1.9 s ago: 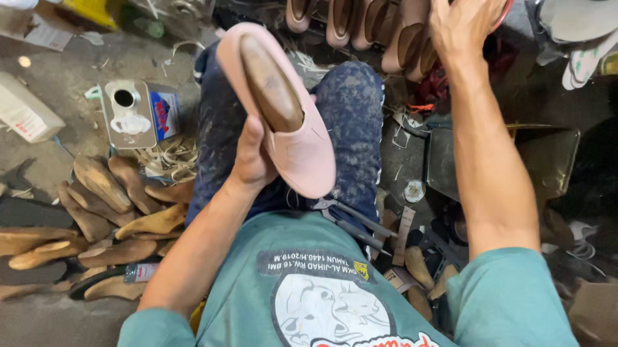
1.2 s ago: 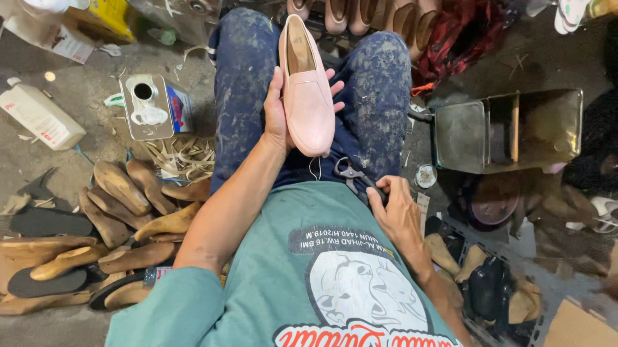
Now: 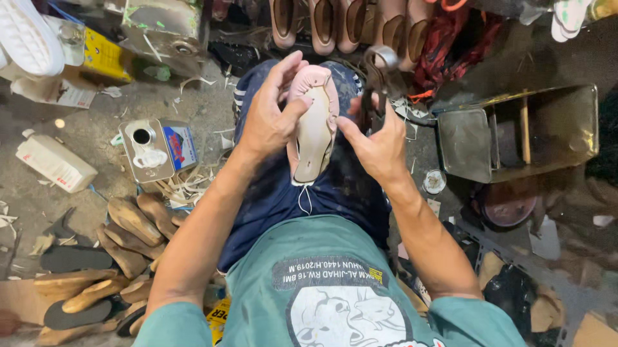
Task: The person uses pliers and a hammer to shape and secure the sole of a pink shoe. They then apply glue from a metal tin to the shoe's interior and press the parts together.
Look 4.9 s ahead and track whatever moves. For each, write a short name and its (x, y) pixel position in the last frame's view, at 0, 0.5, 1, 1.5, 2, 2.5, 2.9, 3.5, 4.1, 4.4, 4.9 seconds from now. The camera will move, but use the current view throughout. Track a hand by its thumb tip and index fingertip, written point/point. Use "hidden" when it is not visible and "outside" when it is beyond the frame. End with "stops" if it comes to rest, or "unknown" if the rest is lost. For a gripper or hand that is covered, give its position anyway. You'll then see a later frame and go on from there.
pink shoe on wooden last: (313, 123) (309, 116) (313, 121) (315, 144) (313, 115) (293, 84) (287, 83) (334, 108) (274, 89) (279, 86) (266, 55)
black-handled metal pliers: (375, 87) (349, 46) (387, 47) (390, 92) (380, 99) (346, 140) (324, 111) (390, 144) (323, 174) (347, 96) (286, 70)
left hand: (303, 101)/(299, 57) (303, 106)/(310, 64) (321, 93)/(317, 70) (332, 80)/(324, 78) (294, 73)/(298, 54) (290, 100)/(273, 40) (270, 97)/(276, 70) (335, 137)/(335, 100) (245, 90)/(230, 46) (241, 72)/(235, 55) (253, 82)/(252, 41)
right hand: (341, 119)/(355, 104) (326, 80)/(340, 75) (336, 89)/(350, 77) (348, 106)/(356, 103) (344, 122)/(344, 115) (345, 166)/(333, 150) (337, 144)/(321, 143) (449, 170)/(411, 131) (335, 198)/(321, 171) (325, 137)/(332, 112) (287, 75)/(285, 51)

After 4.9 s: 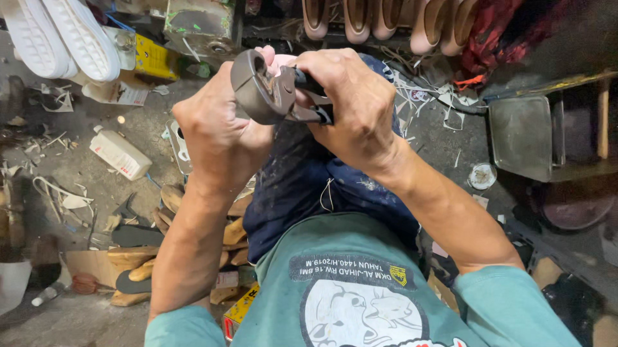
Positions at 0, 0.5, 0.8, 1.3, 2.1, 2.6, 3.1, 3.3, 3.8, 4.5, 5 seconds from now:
pink shoe on wooden last: (281, 66) (304, 85) (312, 98) (344, 122) (335, 104) (363, 122) (333, 92) (335, 91) (338, 93) (320, 100) (319, 108)
black-handled metal pliers: (285, 94) (383, 56) (371, 162) (388, 200) (373, 166) (417, 195) (388, 150) (384, 164) (385, 168) (367, 165) (359, 185)
left hand: (269, 93)/(266, 53) (307, 106)/(277, 44) (323, 114)/(303, 73) (352, 155)/(335, 111) (336, 137)/(321, 106) (379, 153)/(359, 114) (340, 117)/(346, 98) (343, 121)/(345, 101) (336, 121)/(343, 103) (325, 129)/(306, 83) (311, 169)/(315, 113)
right hand: (300, 87)/(297, 63) (349, 80)/(356, 57) (370, 185)/(352, 172) (399, 227)/(356, 213) (368, 177)/(369, 169) (453, 232)/(439, 176) (396, 152)/(383, 124) (390, 178)/(373, 157) (392, 181)/(361, 188) (360, 173)/(355, 157) (370, 194)/(361, 174)

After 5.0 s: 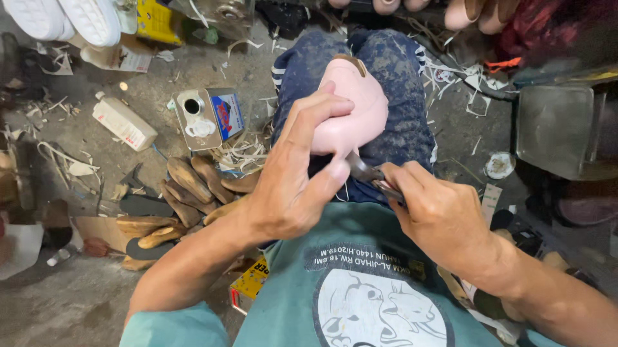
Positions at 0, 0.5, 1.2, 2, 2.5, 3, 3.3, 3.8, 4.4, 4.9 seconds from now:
pink shoe on wooden last: (351, 106) (333, 89) (344, 85) (346, 102) (325, 98) (352, 112) (352, 104) (354, 112) (346, 112) (341, 112)
black-handled metal pliers: (377, 178) (355, 169) (366, 138) (348, 162) (409, 203) stops
wooden-handled cobbler's hammer: hidden hidden hidden hidden hidden hidden outside (387, 38) (386, 123) (374, 118)
left hand: (337, 176)/(346, 111) (302, 100)/(304, 66) (319, 103)/(321, 68) (325, 130)/(324, 94) (315, 113)/(260, 46) (329, 102)/(304, 58) (338, 101)/(313, 57) (335, 114)/(307, 62) (337, 99)/(305, 54) (334, 103)/(298, 57)
right hand: (392, 194)/(385, 173) (363, 188)/(361, 179) (373, 144)/(371, 128) (350, 182)/(349, 184) (458, 158)/(452, 121) outside (427, 28)/(423, 38) (378, 74)/(409, 82) (366, 129)/(377, 116) (346, 119)/(367, 115)

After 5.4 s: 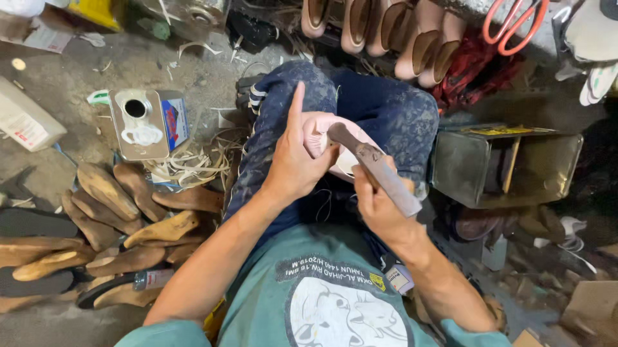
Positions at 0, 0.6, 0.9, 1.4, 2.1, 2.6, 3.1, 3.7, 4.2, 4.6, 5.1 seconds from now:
pink shoe on wooden last: (338, 145) (330, 146) (350, 176) (367, 134) (365, 123) (359, 126) (360, 128) (361, 128) (363, 128) (362, 126) (360, 133)
wooden-handled cobbler's hammer: (371, 162) (365, 157) (466, 170) (445, 179) (478, 126) (468, 132) (447, 117) (417, 172) (448, 182) (434, 153) (510, 95)
left hand: (337, 150)/(299, 85) (336, 142)/(290, 87) (359, 188)/(343, 142) (366, 181)/(365, 152) (358, 151)/(346, 120) (360, 155)/(348, 125) (364, 159)/(350, 127) (364, 155)/(350, 123) (366, 150)/(352, 120) (365, 151)/(351, 120) (367, 198)/(369, 181)
right hand: (359, 174)/(357, 162) (349, 165)/(357, 144) (441, 177)/(438, 178) (431, 188)/(430, 182) (460, 137)/(469, 124) (453, 137)/(453, 115) (431, 131)/(425, 122) (394, 183)/(403, 169) (430, 184)/(431, 175) (422, 159)/(435, 147) (497, 99)/(500, 99)

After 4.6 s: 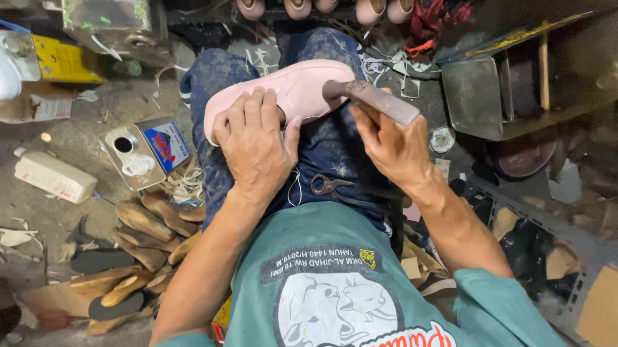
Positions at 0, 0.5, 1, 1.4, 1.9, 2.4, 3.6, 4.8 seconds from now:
pink shoe on wooden last: (282, 94) (280, 103) (261, 109) (267, 121) (269, 114) (270, 114) (278, 118) (220, 114)
black-handled metal pliers: (344, 188) (344, 188) (344, 188) (344, 188) (344, 188) (344, 188) (344, 188) (359, 176)
wooden-handled cobbler's hammer: (367, 96) outside hidden hidden hidden hidden hidden hidden
left hand: (298, 119)/(270, 92) (313, 167)/(307, 149) (257, 131)/(260, 105) (234, 115)/(278, 90) (234, 108)/(280, 84) (236, 106)/(283, 83) (262, 104)/(283, 94) (222, 118)/(174, 62)
right hand: (357, 108)/(366, 89) (410, 7)/(418, 5) unknown

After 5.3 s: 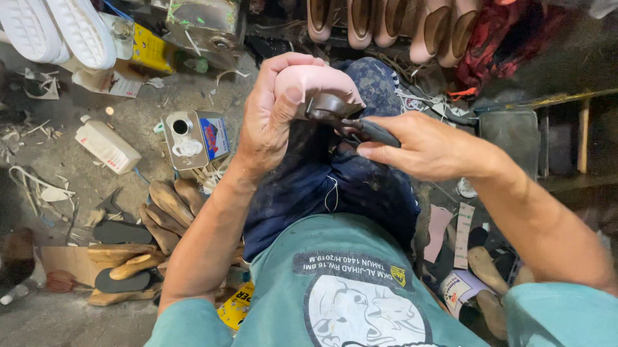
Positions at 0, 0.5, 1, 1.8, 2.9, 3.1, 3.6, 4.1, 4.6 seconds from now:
pink shoe on wooden last: (317, 89) (324, 72) (325, 78) (337, 102) (352, 95) (345, 98) (344, 100) (342, 99) (340, 109)
black-handled metal pliers: (350, 120) (358, 97) (403, 151) (383, 150) (413, 159) (414, 160) (390, 154) (388, 147) (382, 152)
left hand: (293, 90)/(309, 63) (301, 76)/(315, 54) (309, 96)/(313, 51) (327, 138)/(344, 89) (356, 124)/(364, 91) (347, 121)/(359, 91) (345, 122)/(356, 94) (339, 116)/(349, 90) (342, 123)/(349, 97)
right hand: (363, 153)/(359, 146) (383, 120)/(389, 114) (427, 152)/(389, 151) (391, 172)/(377, 141) (479, 154)/(431, 132) (480, 152)/(430, 137) (406, 172)/(400, 138) (406, 153)/(397, 130) (396, 168)/(396, 145)

